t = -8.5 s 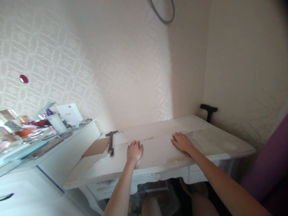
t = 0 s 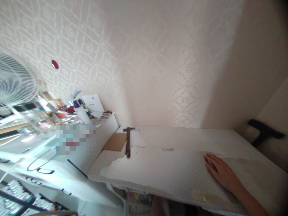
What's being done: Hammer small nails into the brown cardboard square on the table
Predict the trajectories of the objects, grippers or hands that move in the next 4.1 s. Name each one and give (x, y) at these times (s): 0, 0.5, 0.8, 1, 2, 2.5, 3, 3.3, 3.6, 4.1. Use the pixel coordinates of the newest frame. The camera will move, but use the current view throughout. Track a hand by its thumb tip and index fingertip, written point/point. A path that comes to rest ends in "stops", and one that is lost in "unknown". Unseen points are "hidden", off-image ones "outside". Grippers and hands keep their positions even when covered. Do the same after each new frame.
brown cardboard square: (116, 142) (116, 142) (116, 142) (116, 142) (117, 141) (119, 136) (122, 130) (156, 130) (185, 143) (181, 144)
right hand: (207, 165)/(204, 158) (206, 165)/(204, 158) (205, 162)/(202, 156) (195, 155)/(195, 149) (191, 155)/(192, 149) (191, 155)/(192, 149) (191, 155)/(192, 149) (192, 154)/(192, 148) (194, 152)/(194, 145) (190, 155)/(189, 151)

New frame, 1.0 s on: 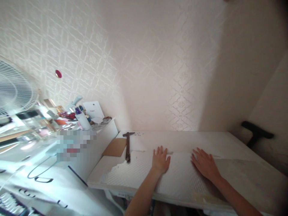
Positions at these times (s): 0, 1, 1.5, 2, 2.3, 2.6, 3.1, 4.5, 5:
brown cardboard square: (115, 147) (117, 146) (120, 141) (122, 135) (155, 134) (184, 146) (181, 147) stops
dark hammer: (128, 146) (128, 146) (128, 146) (128, 146) (128, 146) (128, 146) (128, 146) (196, 147) (205, 146)
left hand: (170, 157)/(166, 149) (117, 147)/(113, 147) unknown
right hand: (194, 158)/(194, 152) (190, 158)/(191, 152) (191, 159)/(191, 152) (191, 158)/(191, 152) (191, 158)/(192, 152) (193, 155)/(193, 149) (190, 158)/(188, 154) (189, 149)/(188, 154) (199, 141)/(197, 144)

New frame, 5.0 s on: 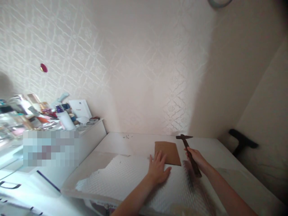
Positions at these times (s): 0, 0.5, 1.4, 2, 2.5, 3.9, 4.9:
small metal nail: hidden hidden hidden hidden hidden (126, 134) (158, 145)
left hand: (171, 168)/(166, 155) (166, 164)/(165, 158) (121, 138)/(123, 137) (122, 137)/(121, 139) (122, 137)/(121, 138) (125, 134)/(125, 135) (156, 146)/(158, 145)

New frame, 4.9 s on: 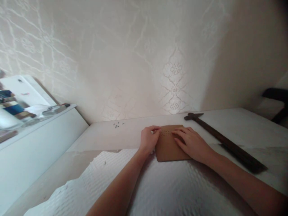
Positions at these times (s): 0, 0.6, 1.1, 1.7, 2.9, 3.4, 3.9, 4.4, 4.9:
dark hammer: (219, 137) (219, 137) (219, 137) (218, 133) (191, 130) stops
right hand: (176, 138)/(172, 134) (176, 138)/(172, 134) (177, 137)/(173, 132) (207, 126)/(207, 118) (189, 131)/(175, 123) stops

